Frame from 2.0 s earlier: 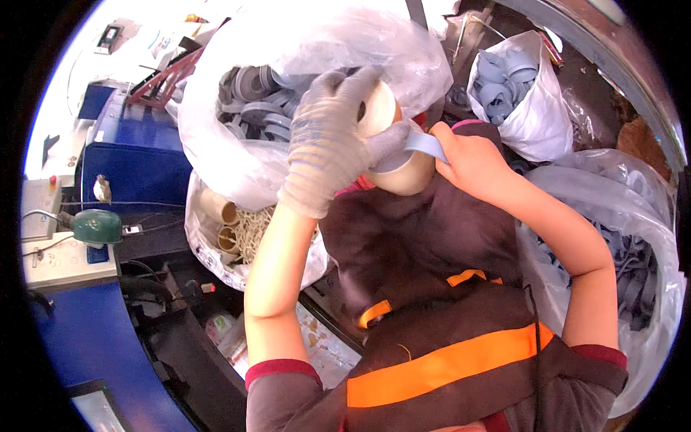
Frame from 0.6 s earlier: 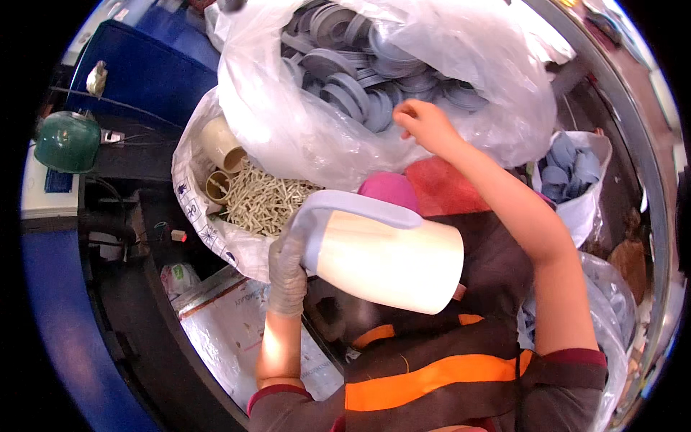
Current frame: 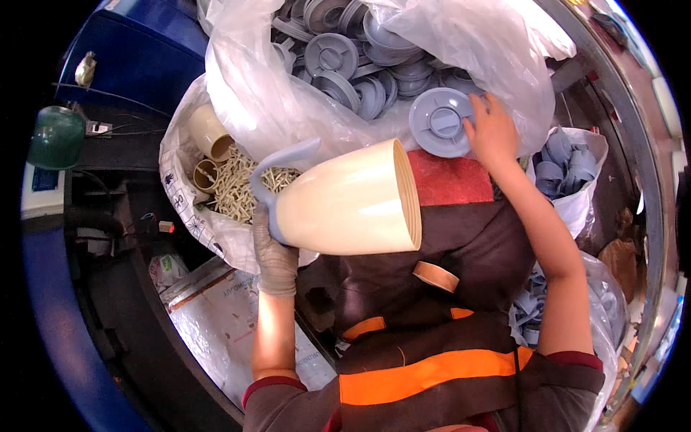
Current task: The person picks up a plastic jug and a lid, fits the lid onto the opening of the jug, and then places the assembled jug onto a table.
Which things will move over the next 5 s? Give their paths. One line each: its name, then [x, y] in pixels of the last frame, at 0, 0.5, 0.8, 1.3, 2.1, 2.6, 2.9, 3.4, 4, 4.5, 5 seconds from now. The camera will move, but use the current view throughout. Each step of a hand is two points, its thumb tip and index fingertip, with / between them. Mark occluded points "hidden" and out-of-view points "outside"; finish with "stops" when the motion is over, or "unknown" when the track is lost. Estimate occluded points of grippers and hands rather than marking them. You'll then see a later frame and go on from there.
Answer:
cream plastic jug with gray handle: [343, 202] [350, 199] [354, 199] [348, 204] [375, 221] [403, 225] [504, 268] hidden hidden hidden hidden
round gray plastic lid: [443, 121] [434, 121] [437, 117] [441, 114] [456, 228] [499, 255] [511, 353] hidden hidden hidden hidden
left hand: [259, 206]/[282, 193] [265, 215]/[284, 204] [270, 217]/[294, 204] [265, 228]/[291, 213] [286, 223]/[305, 206] [295, 211]/[313, 178] [410, 201]/[412, 155] [431, 235]/[435, 234] [388, 219]/[392, 216] [244, 223]/[256, 220] [236, 277]/[243, 275]
right hand: [468, 121]/[475, 97] [435, 129]/[451, 108] [443, 148]/[462, 127] [439, 125]/[453, 107] [453, 242]/[460, 195] [520, 208]/[499, 187] [548, 279]/[547, 240] unknown

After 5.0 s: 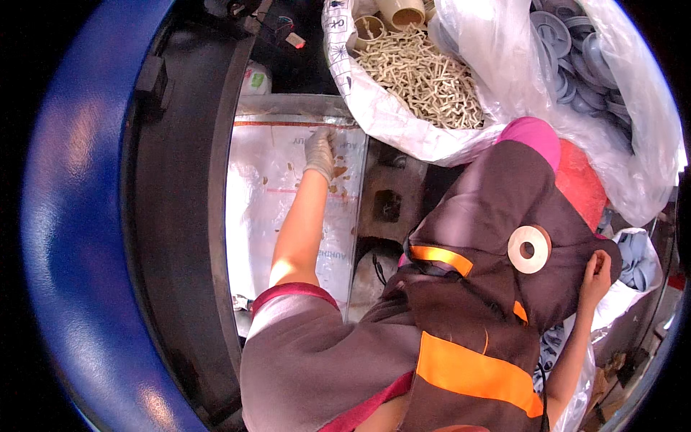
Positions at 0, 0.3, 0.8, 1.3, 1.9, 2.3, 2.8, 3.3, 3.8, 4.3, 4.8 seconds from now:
cream plastic jug body: hidden hidden [267, 158] [462, 145] [553, 265] [539, 261] [541, 266] [533, 260] [550, 283] [563, 300] [541, 280]
thin cream plastic sprue: hidden hidden hidden [430, 97] [559, 239] [540, 197] hidden hidden hidden hidden hidden
gray jug top with spout and handle: hidden hidden hidden hidden hidden hidden hidden hidden hidden [621, 305] [598, 254]
left hand: [327, 127]/[333, 131] [314, 123]/[298, 111] [274, 150]/[252, 137] [460, 129]/[436, 66] [538, 290]/[563, 252] [559, 207]/[537, 221] [485, 85]/[480, 88] [562, 197]/[554, 207] [581, 244]/[582, 251] [612, 285]/[614, 268] [585, 238]/[589, 241]
right hand: [595, 256]/[598, 251] [596, 258]/[599, 253] [596, 259]/[599, 254] [508, 238]/[566, 164] [547, 303]/[575, 209] [537, 276]/[570, 220] [551, 308]/[568, 296] [627, 296]/[623, 291] [526, 343]/[536, 345] [632, 285]/[639, 291] [605, 295]/[621, 270]

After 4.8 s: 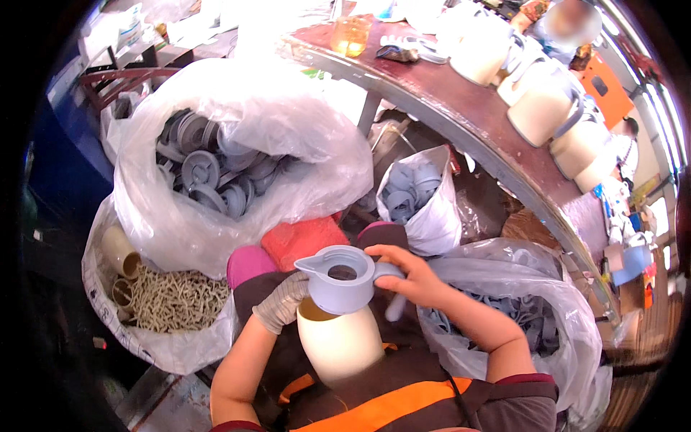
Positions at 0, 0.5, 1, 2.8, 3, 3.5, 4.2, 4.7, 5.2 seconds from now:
cream plastic jug body: [340, 338] [334, 328] [333, 321] [340, 342] [342, 340] [341, 344] [346, 351] [319, 228] [318, 252]
gray jug top with spout and handle: [342, 278] [512, 72] [485, 58] [332, 269] [334, 267] [330, 285] [341, 298] [353, 176] [315, 212]
left hand: [323, 286]/[338, 271] [314, 282]/[326, 279] [315, 278]/[328, 276] [289, 268]/[322, 263] [287, 266]/[322, 261] [313, 294]/[332, 277] [336, 311]/[340, 280] [352, 327]/[331, 294] [343, 332]/[334, 293]
right hand: [383, 280]/[374, 249] [524, 71]/[527, 69] [499, 59]/[506, 58] [372, 255]/[363, 251] [370, 256]/[361, 250] [364, 272]/[357, 263] [372, 278]/[390, 290] [389, 192]/[388, 201] [341, 226]/[338, 210]

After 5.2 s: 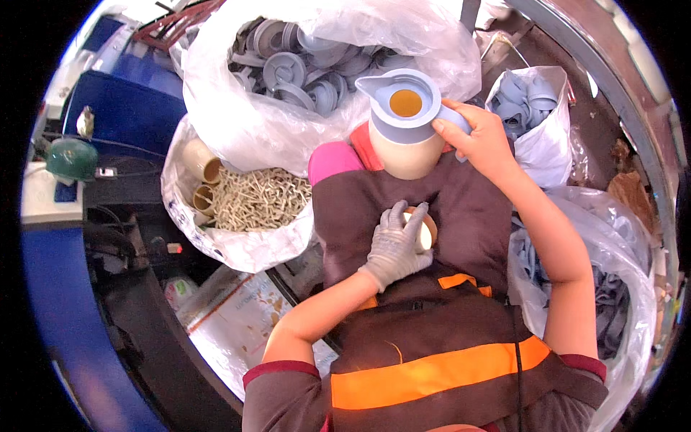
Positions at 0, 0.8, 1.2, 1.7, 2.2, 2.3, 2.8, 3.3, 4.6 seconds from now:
brown and white tape roll: [421, 230] [418, 82] [421, 89] [382, 220] stops
cream plastic jug body: [407, 151] [415, 153] [419, 155] [443, 167] [333, 201] [315, 189] [306, 164] [345, 174] [364, 172]
gray jug top with spout and handle: [406, 105] [419, 125] [438, 125] [411, 107] [272, 198] [256, 205] [261, 203] [279, 198] [270, 192]
round gray plastic lid: hidden hidden hidden hidden hidden [320, 95] [322, 109] [419, 133] [455, 157]
left hand: [423, 250]/[422, 202] [440, 92]/[439, 36] [449, 105]/[441, 47] [383, 173]/[347, 106] [258, 189]/[278, 184] [241, 198]/[262, 190] [242, 201]/[262, 185] [257, 196]/[280, 178] [253, 202]/[271, 172]
right hand: [436, 123]/[436, 107] [454, 147]/[461, 127] [455, 150]/[463, 130] [471, 120]/[469, 98] [324, 95]/[331, 91] [315, 99]/[323, 90] [349, 136]/[346, 112] [413, 150]/[414, 115] [441, 147]/[429, 129]

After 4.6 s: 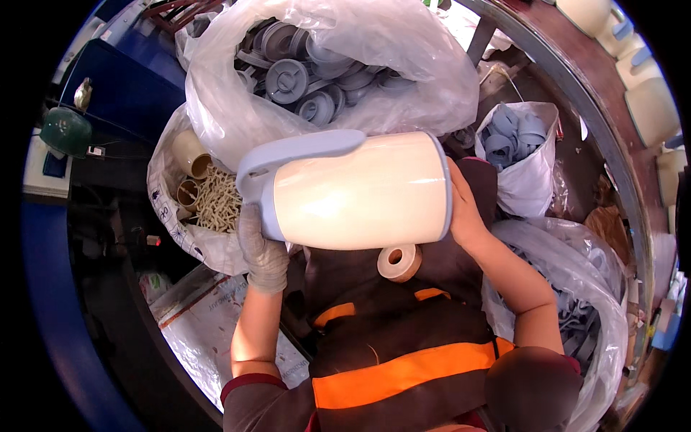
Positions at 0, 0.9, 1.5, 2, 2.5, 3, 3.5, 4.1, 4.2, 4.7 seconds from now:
cream plastic jug body: [358, 191] [580, 47] hidden hidden hidden hidden hidden hidden hidden hidden
cream plastic jug body: hidden hidden [236, 310] [242, 301] [249, 260] [376, 239] [362, 295] [413, 275] [416, 274] [424, 272]
thin cream plastic sprue: hidden hidden hidden hidden [260, 247] [376, 170] hidden hidden hidden hidden
left hand: [248, 208]/[266, 180] [309, 171]/[320, 164] [203, 279]/[186, 283] [224, 309]/[223, 317] [204, 266]/[211, 261] [310, 250]/[314, 226] [226, 201]/[229, 195] [366, 211]/[384, 228] [372, 208]/[390, 222] [376, 208]/[394, 222]

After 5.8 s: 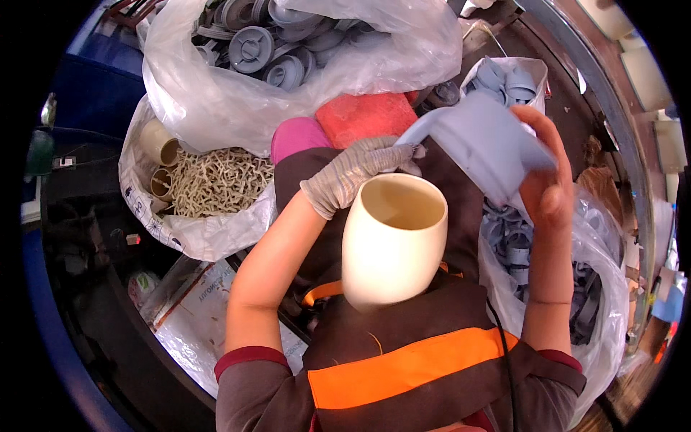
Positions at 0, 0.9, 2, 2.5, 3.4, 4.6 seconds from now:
brown and white tape roll: hidden hidden hidden hidden [398, 221] [405, 76]
cream plastic jug body: [394, 240] [383, 242] [382, 252] [393, 269] [379, 144] [394, 148]
gray jug top with spout and handle: [488, 143] [424, 111] [385, 178] [399, 198] [388, 97] [416, 116]
left hand: [414, 150]/[423, 156] [370, 176]/[395, 172] [342, 176]/[386, 161] [394, 234]/[401, 185] [407, 244]/[393, 194] [424, 101]/[433, 26]
right hand: [538, 165]/[512, 107] [472, 147]/[472, 125] [431, 164]/[421, 151] [443, 185]/[441, 196] [422, 121]/[422, 98] [434, 139]/[440, 117]

